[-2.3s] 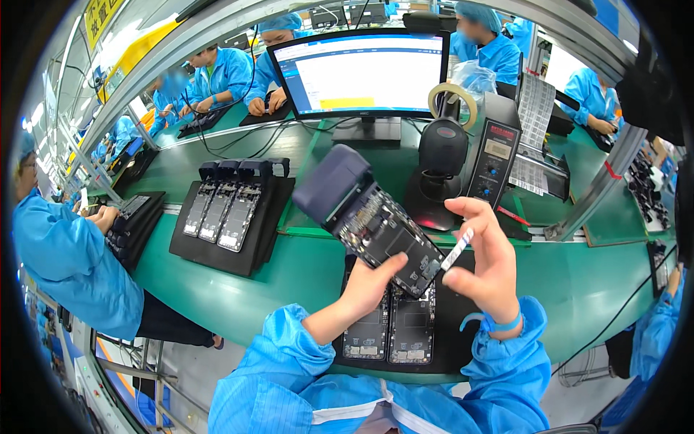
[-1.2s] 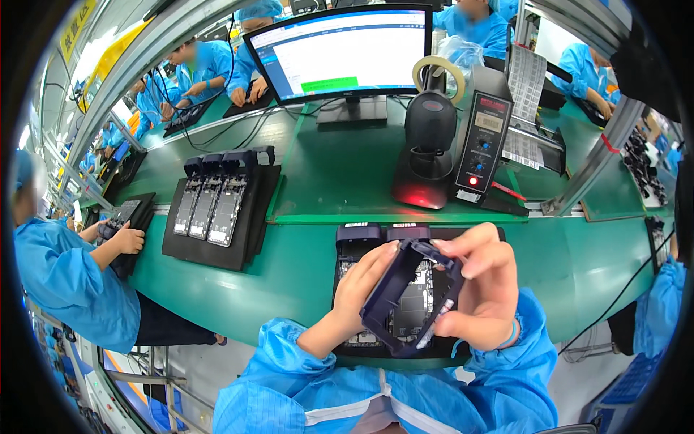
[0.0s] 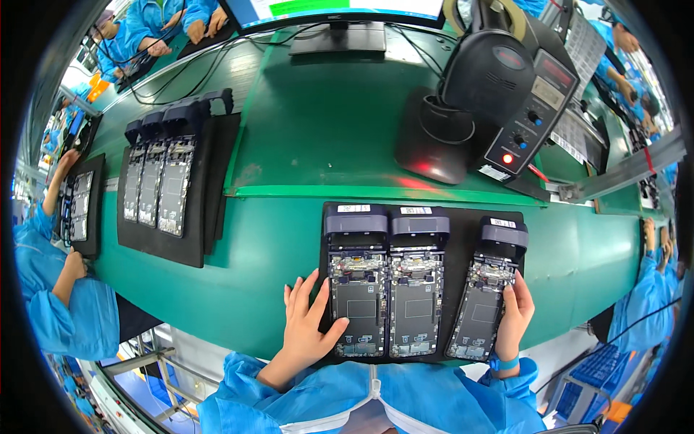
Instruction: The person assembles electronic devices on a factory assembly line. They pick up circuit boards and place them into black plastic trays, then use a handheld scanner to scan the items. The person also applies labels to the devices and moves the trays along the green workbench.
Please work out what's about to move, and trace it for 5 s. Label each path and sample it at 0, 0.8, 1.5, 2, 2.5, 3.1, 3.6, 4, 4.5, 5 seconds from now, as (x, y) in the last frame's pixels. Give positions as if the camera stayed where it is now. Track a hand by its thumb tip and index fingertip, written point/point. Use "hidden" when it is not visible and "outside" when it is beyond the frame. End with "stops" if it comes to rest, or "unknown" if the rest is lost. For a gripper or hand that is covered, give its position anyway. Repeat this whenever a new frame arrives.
purple device with exposed circuit board: (485, 291) (478, 331) (625, 301) (632, 267) stops
purple device with exposed circuit board: (357, 282) (384, 297) (602, 279) (616, 265) stops
purple device with exposed circuit board: (416, 282) (438, 299) (614, 290) (625, 266) stops
black foam tray: (423, 284) (433, 302) (607, 290) (621, 267) stops
black foam tray: (165, 195) (165, 195) (165, 195) (165, 195) (179, 186) (231, 270) (258, 281) (388, 293) (387, 291) (383, 288)
purple device with exposed circuit board: (134, 174) (134, 174) (134, 174) (134, 174) (140, 171) (186, 239) (211, 243) (364, 268) (365, 263) (359, 268)
purple device with exposed circuit board: (153, 171) (153, 171) (153, 171) (153, 171) (168, 159) (235, 235) (278, 233) (426, 256) (424, 252) (418, 261)
purple device with exposed circuit board: (178, 171) (178, 171) (178, 171) (178, 171) (203, 150) (289, 245) (346, 242) (475, 263) (472, 259) (469, 270)
purple device with exposed circuit board: hidden hidden hidden hidden hidden (178, 161) (178, 161) (178, 161) (194, 166) (185, 168)
left hand: (343, 321)/(328, 281) (359, 315)/(366, 272) (358, 324)/(369, 307) (229, 283)/(219, 267) (164, 223)/(149, 238) (228, 308)/(191, 300) (282, 332)/(264, 313) (323, 390)/(345, 373) (230, 199)/(218, 173) (249, 238)/(237, 202)
right hand: (509, 287)/(513, 268) (388, 323)/(417, 298) (574, 292)/(583, 278) (598, 263)/(607, 248) (487, 263)/(482, 256) (323, 239)/(317, 230) (371, 241)/(373, 211) (493, 273)/(492, 246) (503, 263)/(500, 243) (512, 282)/(523, 255)

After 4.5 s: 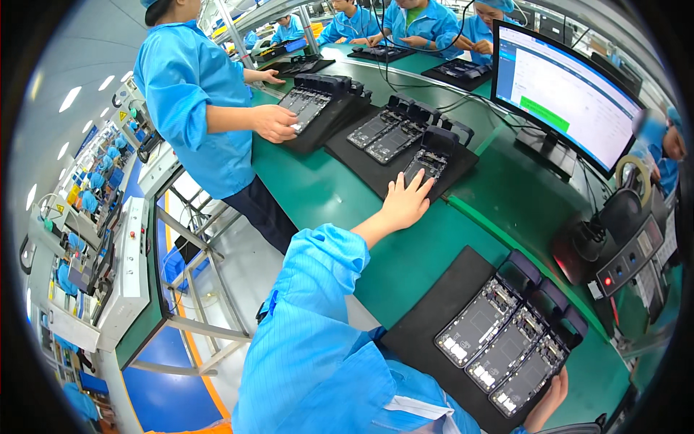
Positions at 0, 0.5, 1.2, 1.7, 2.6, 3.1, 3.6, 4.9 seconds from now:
black foam tray: (483, 342) (486, 336) (489, 343) (495, 348) stops
purple device with exposed circuit board: (486, 311) (482, 311) (501, 305) (511, 346) stops
purple device with exposed circuit board: (515, 337) (507, 342) (517, 330) (531, 338) stops
left hand: (426, 203)/(431, 180) (428, 236)/(442, 207) (440, 305)/(454, 274) (433, 301)/(449, 280) unknown
right hand: (557, 378)/(563, 364) (554, 395)/(574, 379) (600, 354)/(611, 344) (613, 331)/(616, 328) unknown

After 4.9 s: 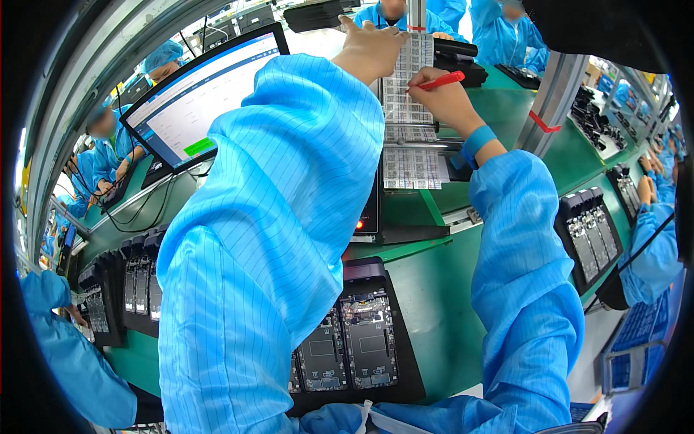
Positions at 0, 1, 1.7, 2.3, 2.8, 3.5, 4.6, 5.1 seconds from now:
purple device with exposed circuit board: (294, 369) (294, 369) (294, 369) (294, 369) (294, 369) (294, 369) (294, 369) (274, 339)
red pen: (438, 81) (478, 70) (459, 85) (463, 70) (464, 52) (440, 263) (416, 221) (416, 221)
left hand: (381, 67)/(403, 34) (381, 67)/(404, 33) (381, 67)/(403, 34) (381, 66)/(402, 33) (380, 66)/(402, 33) (236, 353)/(253, 281) (273, 360)/(254, 322) (272, 348)/(263, 316)
right hand: (408, 92)/(413, 90) (438, 71)/(440, 75) (433, 100)/(434, 105) (433, 79)/(436, 84) (432, 53)/(434, 57) (452, 237)/(451, 233) unknown

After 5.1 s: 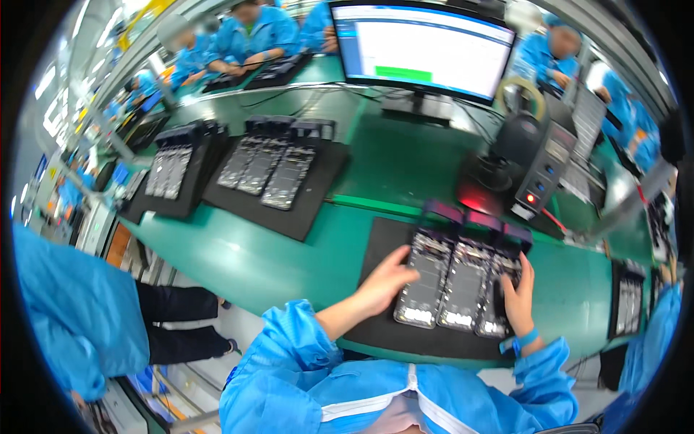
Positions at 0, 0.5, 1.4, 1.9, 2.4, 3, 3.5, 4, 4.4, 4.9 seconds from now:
purple device with exposed circuit board: (427, 266) (415, 278) (422, 276) (422, 276) (422, 276) (422, 276) (419, 276) (395, 268) (425, 225) (436, 162)
purple device with exposed circuit board: (503, 282) (500, 282) (496, 309) (505, 285) (513, 284) stops
small white barcode label: hidden hidden hidden hidden hidden hidden (572, 194) (582, 199) (496, 184) (551, 222)
left hand: (414, 275)/(407, 244) (408, 301)/(396, 258) (411, 285)/(414, 257) (397, 299)/(399, 260) (412, 300)/(419, 261) (421, 299)/(412, 255) (413, 301)/(412, 268) (398, 284)/(417, 262) (442, 234)/(448, 216) (449, 164)/(455, 160)
right hand: (508, 279)/(523, 256) (504, 291)/(514, 264) (482, 223)/(482, 208) (497, 240)/(501, 222) (500, 241)/(505, 225) (583, 200)/(574, 205) (577, 191)/(568, 199) (584, 195)/(578, 202) (517, 191)/(508, 191) (564, 198)/(554, 216)

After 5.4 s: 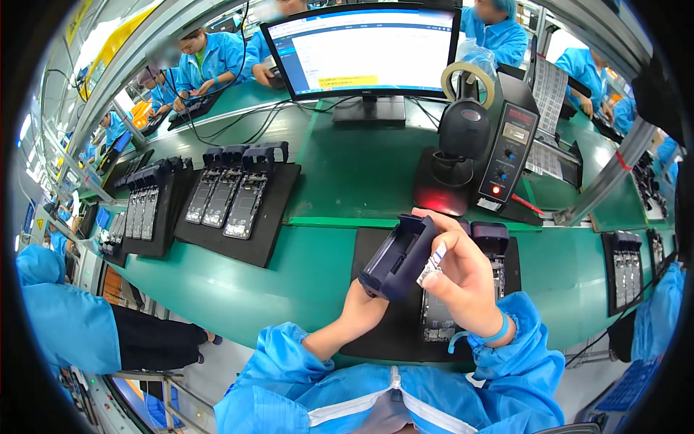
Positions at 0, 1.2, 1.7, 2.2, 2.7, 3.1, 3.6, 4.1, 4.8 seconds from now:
purple device with exposed circuit board: (397, 260) (375, 274) (394, 284) (392, 293) (367, 275) (393, 299) stops
purple device with exposed circuit board: (439, 298) (439, 298) (439, 298) (439, 298) (439, 298) (439, 298) (447, 284) (414, 233) (416, 216)
small white barcode label: (432, 264) (503, 233) (436, 297) (406, 301) (326, 231) (386, 231) stops
small white barcode label: hidden hidden hidden hidden hidden (547, 176) (543, 173) (491, 184) (499, 234)
left hand: (394, 282)/(401, 264) (377, 296)/(362, 269) (392, 301)/(380, 282) (408, 305)/(406, 289) (367, 299)/(341, 264) (379, 304)/(365, 262) (434, 305)/(420, 272) (421, 256)/(419, 229) (428, 245)/(423, 221)
right hand: (421, 282)/(433, 254) (511, 230)/(512, 216) (426, 316)/(459, 274) (398, 324)/(418, 296) (492, 230)/(503, 206) (544, 174)/(540, 177) (542, 170)/(534, 179) (504, 174)/(499, 189) (488, 257)/(502, 221)

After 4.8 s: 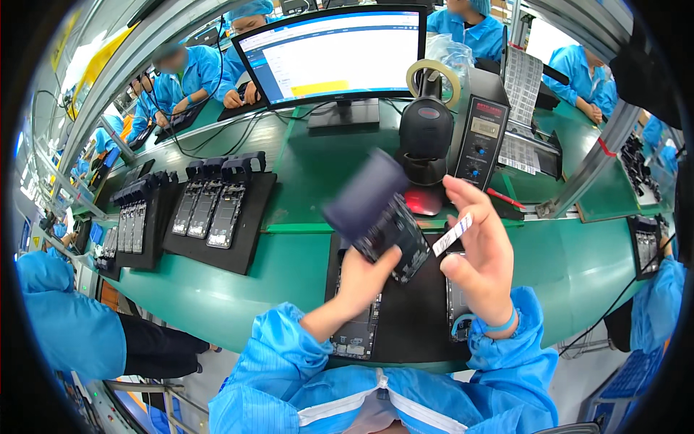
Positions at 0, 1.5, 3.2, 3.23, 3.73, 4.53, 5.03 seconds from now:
purple device with exposed circuit board: (380, 219) (421, 296) (406, 302) stops
purple device with exposed circuit board: (461, 293) (471, 285) (347, 189) (346, 193) (398, 261) (380, 241) (471, 306)
small white barcode label: (452, 234) (408, 231) hidden hidden hidden hidden (420, 243)
small white barcode label: hidden hidden (471, 204) (465, 213) (432, 281) (350, 201) (467, 244)
left hand: (395, 246)/(390, 223) (408, 317)/(404, 263) (366, 201)/(365, 190) (369, 212)/(366, 198) (389, 276)/(387, 233) (399, 295)/(403, 255) (340, 343)/(334, 320)
right hand: (441, 259)/(457, 221) (464, 242)/(470, 223) (460, 213)/(471, 202) (445, 228)/(463, 206) (416, 306)/(437, 268) (414, 289)/(423, 228) (476, 315)/(489, 290)

